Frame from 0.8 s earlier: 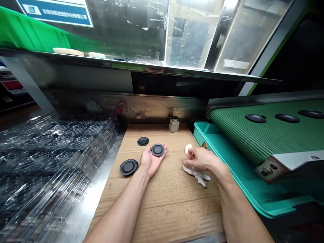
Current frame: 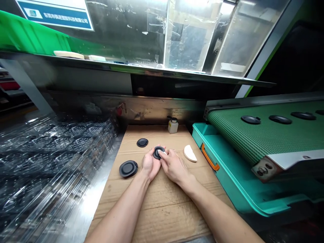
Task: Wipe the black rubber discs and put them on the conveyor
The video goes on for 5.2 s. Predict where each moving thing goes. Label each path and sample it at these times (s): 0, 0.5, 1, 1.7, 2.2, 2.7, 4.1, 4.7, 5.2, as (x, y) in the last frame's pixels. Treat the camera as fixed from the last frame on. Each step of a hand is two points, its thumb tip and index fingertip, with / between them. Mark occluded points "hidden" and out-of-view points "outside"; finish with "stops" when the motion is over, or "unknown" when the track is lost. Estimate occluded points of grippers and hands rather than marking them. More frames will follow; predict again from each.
white cloth rag: (160, 153) (158, 150) (157, 155) (163, 158) (160, 147) (167, 144) (162, 152) (165, 149) (163, 151)
right hand: (163, 158)/(159, 152) (160, 155)/(155, 154) (160, 160)/(156, 156) (163, 156)/(161, 156) (162, 151)/(160, 151) (166, 149)/(164, 150) (165, 154)/(164, 156) (166, 152)/(166, 153) (170, 153)/(169, 154)

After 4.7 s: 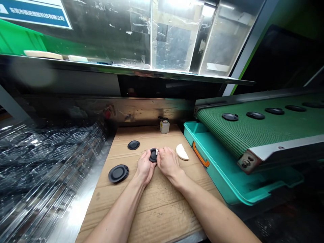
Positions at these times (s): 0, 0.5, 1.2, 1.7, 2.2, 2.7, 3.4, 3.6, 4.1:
white cloth rag: (157, 151) (154, 153) (150, 156) (158, 150) (161, 151) (165, 148) (165, 153) (165, 152) (166, 150)

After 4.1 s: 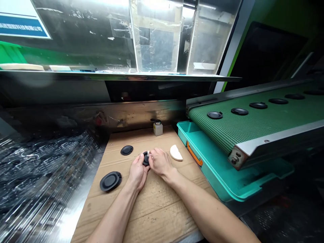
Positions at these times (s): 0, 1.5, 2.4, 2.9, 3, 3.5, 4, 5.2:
white half-round sponge: (176, 153) (176, 153) (170, 149) (146, 154) (149, 148) (150, 155) (145, 155) (143, 157)
white cloth rag: (148, 154) (146, 157) (167, 172) stops
left hand: (145, 153)/(148, 151) (142, 154)/(146, 151) (139, 152)/(144, 151) (142, 151)/(151, 149) (143, 152)/(151, 149) (142, 152)/(149, 149) (141, 153)/(148, 148) (139, 152)/(147, 148)
right hand: (150, 154)/(151, 155) (151, 160)/(151, 162) (170, 153)/(173, 147) (148, 157)/(150, 152) (148, 155)/(151, 152) (150, 159)/(152, 156) (146, 158)/(150, 147) (146, 157)/(151, 145)

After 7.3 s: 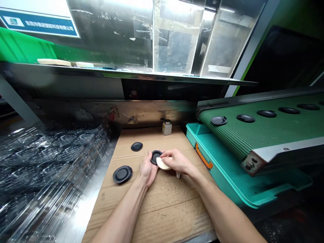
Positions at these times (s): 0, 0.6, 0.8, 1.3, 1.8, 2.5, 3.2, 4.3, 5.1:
black rubber disc: (156, 157) (155, 155) (154, 155) (153, 155) (153, 154) (160, 154) (157, 162) (139, 143) (135, 141)
white half-round sponge: (162, 163) (159, 148) (157, 150) (156, 151) (178, 150) (184, 152) stops
white cloth rag: (178, 174) (178, 174) (178, 174) (178, 174) (178, 174) (174, 168) (173, 166) stops
left hand: (152, 151)/(158, 150) (150, 151)/(156, 148) (150, 152)/(157, 148) (150, 151)/(157, 148) (144, 151)/(153, 147) (168, 159)/(152, 139) (159, 156)/(158, 153) (137, 148)/(147, 135) (139, 146)/(138, 138)
right hand: (162, 158)/(158, 157) (160, 152)/(159, 147) (159, 152)/(158, 147) (161, 151)/(160, 146) (180, 146)/(181, 148) (169, 163)/(174, 163) (171, 164)/(174, 162) stops

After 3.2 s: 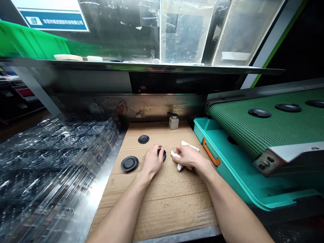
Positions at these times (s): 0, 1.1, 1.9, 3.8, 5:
black rubber disc: (161, 155) (146, 135) (142, 134) (141, 137) (141, 137)
black rubber disc: (259, 113) (259, 113) (259, 113) (248, 111) (158, 147)
white cloth rag: (177, 159) (190, 157) (187, 157) hidden (177, 122)
left hand: (164, 149)/(163, 146) (143, 140)/(153, 129) (145, 139)/(145, 132) (247, 112)/(244, 108) (155, 141)/(160, 140)
right hand: (176, 158)/(179, 156) (177, 157)/(178, 156) (178, 157)/(178, 156) (179, 157)/(176, 152) (178, 122)/(177, 120)

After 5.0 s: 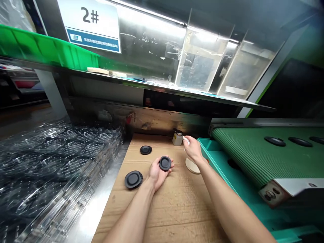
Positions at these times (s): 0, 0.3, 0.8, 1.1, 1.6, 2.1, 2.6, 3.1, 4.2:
white half-round sponge: (192, 166) (192, 166) (192, 166) (192, 166) (192, 166) (192, 166) (192, 166) (187, 160) (171, 158)
white cloth rag: (186, 140) (180, 133) (177, 134) (166, 166) (170, 163) (180, 166) (184, 175) (203, 190) (203, 190)
left hand: (163, 157)/(168, 156) (161, 157)/(166, 156) (161, 156)/(166, 155) (159, 155)/(167, 154) (164, 156)/(171, 156) (167, 157)/(174, 158) (166, 157)/(173, 158) (161, 157)/(169, 156) (166, 159)/(173, 158)
right hand: (186, 141)/(184, 138) (183, 134)/(181, 132) (181, 134)/(179, 133) (171, 161)/(169, 158) (169, 166)/(166, 164) (172, 167)/(169, 166) (170, 174)/(170, 176) (188, 164)/(187, 157) (169, 167)/(168, 162)

